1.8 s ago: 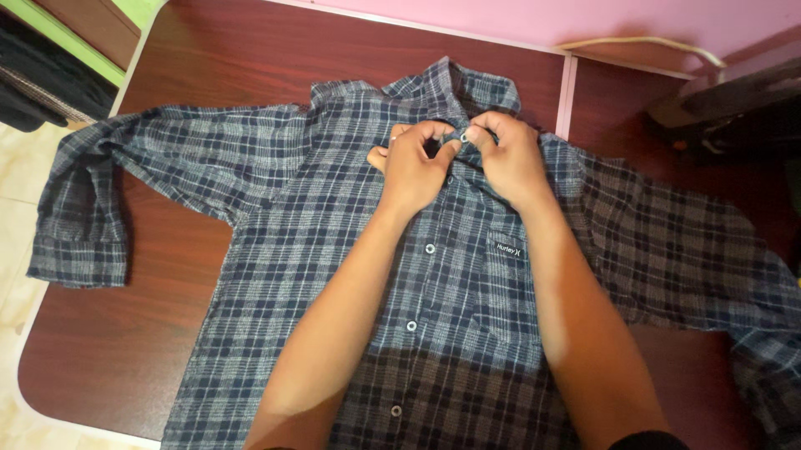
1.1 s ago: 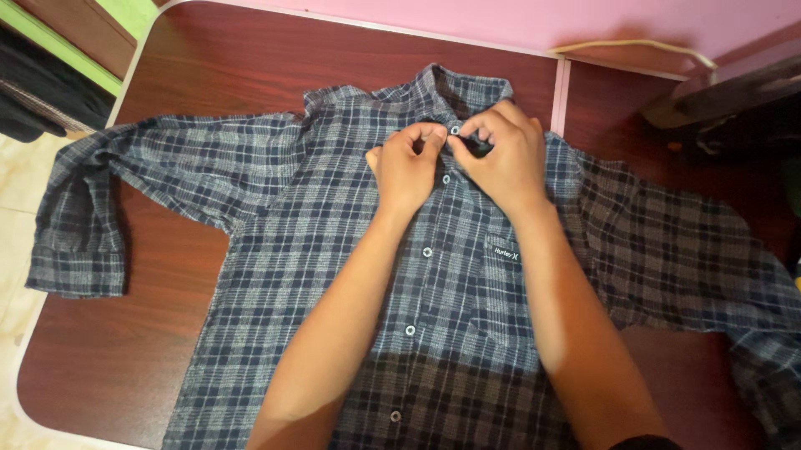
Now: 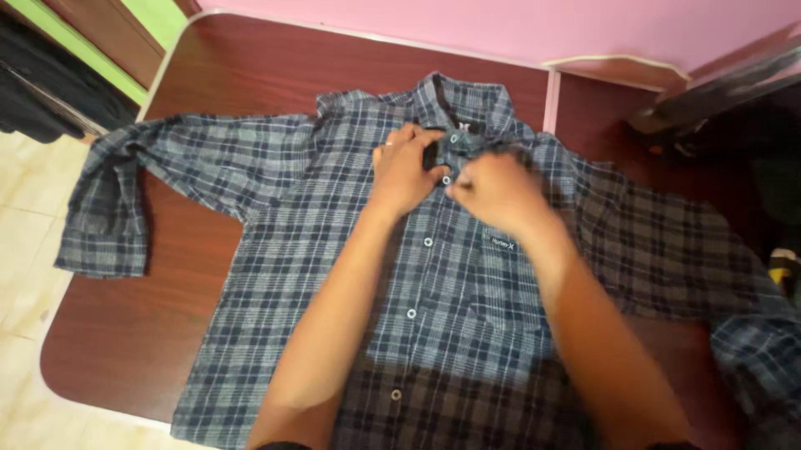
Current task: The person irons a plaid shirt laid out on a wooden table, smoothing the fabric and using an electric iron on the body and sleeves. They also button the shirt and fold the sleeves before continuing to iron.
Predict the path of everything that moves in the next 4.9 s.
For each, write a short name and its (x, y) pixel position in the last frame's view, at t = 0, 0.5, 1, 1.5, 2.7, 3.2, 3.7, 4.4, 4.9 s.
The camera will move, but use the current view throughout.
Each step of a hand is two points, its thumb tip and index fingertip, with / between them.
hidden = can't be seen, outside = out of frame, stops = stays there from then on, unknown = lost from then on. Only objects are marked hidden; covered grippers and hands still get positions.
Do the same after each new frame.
blue plaid shirt: (429, 259) (432, 244) (432, 247) (433, 248) (433, 249) (432, 248) (431, 249) (433, 242) (432, 239)
left hand: (446, 172)/(441, 142) (437, 166)/(436, 159) (437, 165)/(437, 161) (444, 164)/(441, 157) (444, 157)/(440, 162) (441, 165)/(434, 159) (439, 167)/(439, 159) (435, 190)/(435, 157) (428, 224)/(425, 215)
right hand: (447, 189)/(467, 190) (457, 210)/(462, 211) (453, 179)/(458, 177) (460, 170)/(461, 162) (445, 175)/(455, 168) (450, 172)/(453, 171) (451, 168)/(453, 170) (439, 201)/(460, 208) (441, 231)/(459, 212)

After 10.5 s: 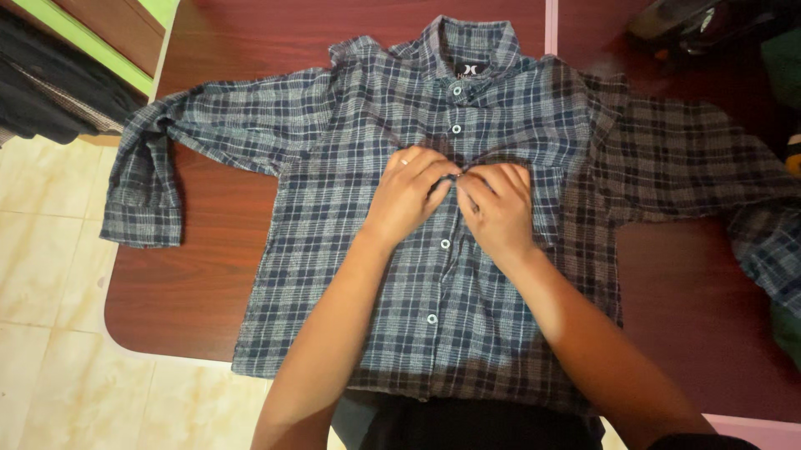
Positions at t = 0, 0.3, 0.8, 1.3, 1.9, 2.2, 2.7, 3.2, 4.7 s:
left hand: (454, 183)/(457, 170) (451, 181)/(452, 172) (447, 182)/(436, 163) (444, 189)/(424, 141) (437, 255)/(437, 244) (440, 251)/(439, 248) (440, 253)/(442, 244) (445, 256)/(441, 249) (451, 259)/(456, 253)
right hand: (456, 185)/(458, 184) (473, 182)/(474, 176) (462, 187)/(473, 184) (473, 235)/(478, 223) (449, 261)/(463, 256) (458, 269)/(466, 262) (447, 276)/(466, 247) (466, 257)/(466, 242) (461, 262)/(472, 252)

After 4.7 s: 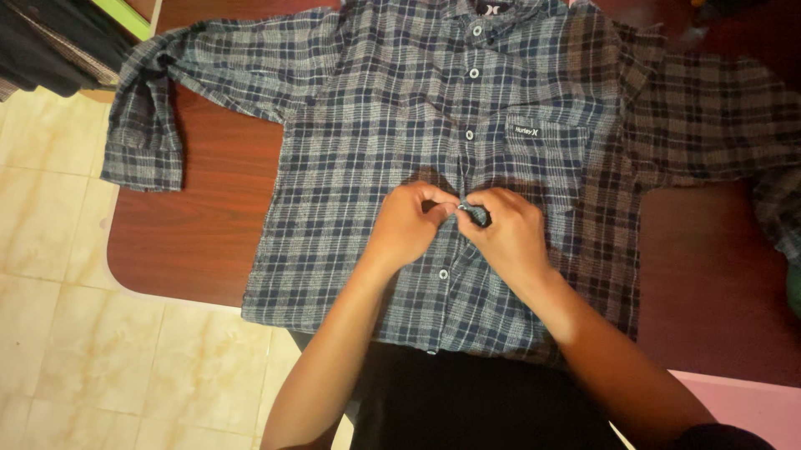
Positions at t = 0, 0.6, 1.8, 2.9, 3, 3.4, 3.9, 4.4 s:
left hand: (449, 208)/(454, 202) (458, 204)/(458, 198) (457, 206)/(454, 205) (453, 199)/(452, 194) (452, 204)/(451, 190) (444, 280)/(439, 258) (474, 301)/(462, 293) (464, 364)/(452, 372)
right hand: (459, 212)/(470, 201) (461, 210)/(475, 201) (467, 210)/(479, 206) (461, 205)/(468, 188) (463, 201)/(468, 189) (468, 272)/(459, 255) (485, 284)/(484, 281) (465, 278)/(462, 276)

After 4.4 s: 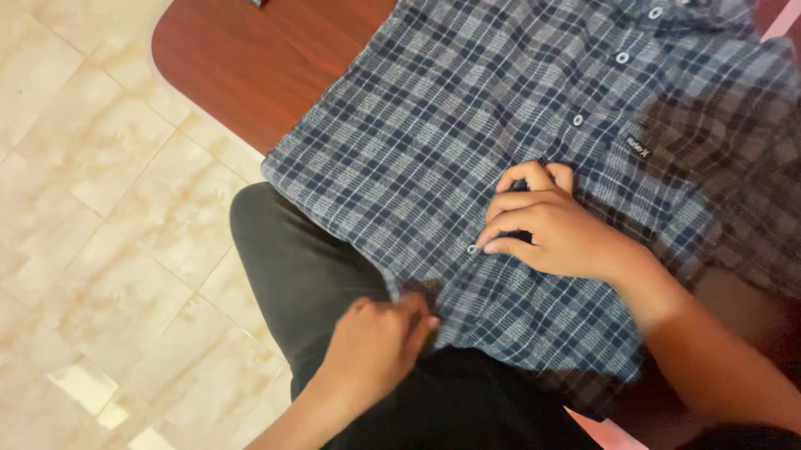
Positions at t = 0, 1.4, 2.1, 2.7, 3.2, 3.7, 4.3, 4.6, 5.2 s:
left hand: (437, 324)/(422, 325) (455, 255)/(460, 242) (465, 248)/(458, 243) (474, 266)/(460, 242) (467, 255)/(456, 242) (467, 255)/(460, 245) (467, 246)/(455, 245) (465, 245)/(454, 243) (463, 238)/(455, 243)
right hand: (486, 251)/(483, 248) (480, 259)/(484, 252) (475, 252)/(479, 242) (469, 243)/(476, 239) (479, 248)/(474, 237) (477, 240)/(476, 239) (474, 242)/(476, 238) (473, 247)/(485, 231) (469, 256)/(482, 244)

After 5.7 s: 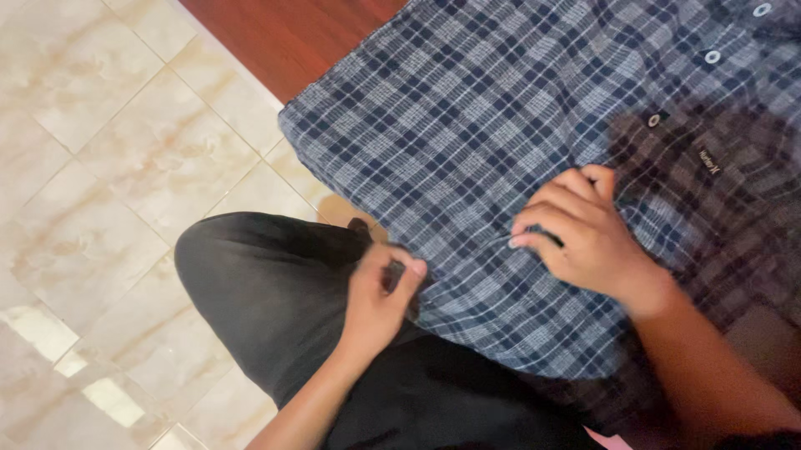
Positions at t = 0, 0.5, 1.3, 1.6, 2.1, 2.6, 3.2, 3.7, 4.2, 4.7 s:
blue plaid shirt: (630, 135) (627, 140) (621, 139) (617, 143) (608, 147) (618, 149) stops
left hand: (422, 266)/(412, 266) (466, 336)/(453, 322) (459, 294)/(458, 292) (446, 297)/(441, 293) (458, 299)/(457, 300) (459, 300)/(459, 289) (447, 279)/(450, 283) (452, 278)/(455, 284) stops
right hand: (511, 241)/(517, 235) (477, 324)/(473, 295) (470, 295)/(474, 291) (458, 305)/(463, 293) (461, 305)/(465, 285) (460, 284)/(461, 272) (457, 293)/(453, 270) (459, 293)/(466, 282) stops

